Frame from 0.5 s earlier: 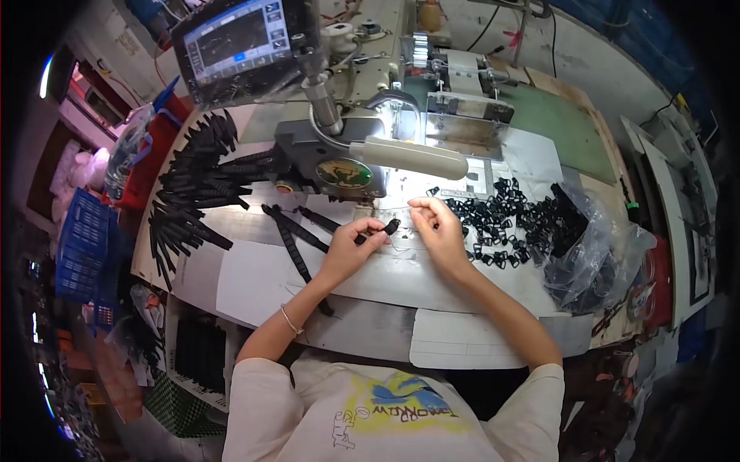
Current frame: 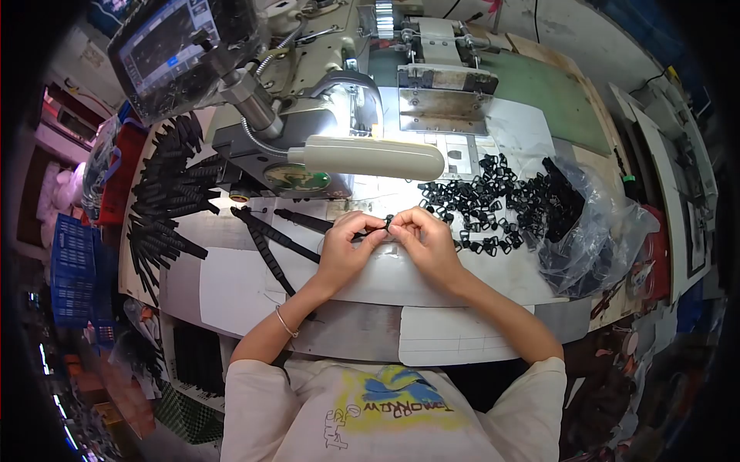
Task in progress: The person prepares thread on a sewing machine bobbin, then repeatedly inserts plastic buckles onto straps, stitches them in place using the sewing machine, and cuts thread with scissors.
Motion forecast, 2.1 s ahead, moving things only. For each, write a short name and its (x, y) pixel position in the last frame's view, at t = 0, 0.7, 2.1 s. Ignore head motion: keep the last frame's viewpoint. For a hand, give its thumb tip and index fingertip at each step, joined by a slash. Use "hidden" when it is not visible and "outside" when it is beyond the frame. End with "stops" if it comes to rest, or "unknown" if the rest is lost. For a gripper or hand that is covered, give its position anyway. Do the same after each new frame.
black webbing strap: (317, 224) (308, 219) (405, 223)
black plastic buckle: (388, 222) (396, 222) (356, 234)
left hand: (384, 235)/(380, 229) (374, 246)/(371, 234) (349, 236)/(347, 241)
right hand: (393, 231)/(393, 228) (403, 230)/(403, 231) (487, 201)/(484, 205)

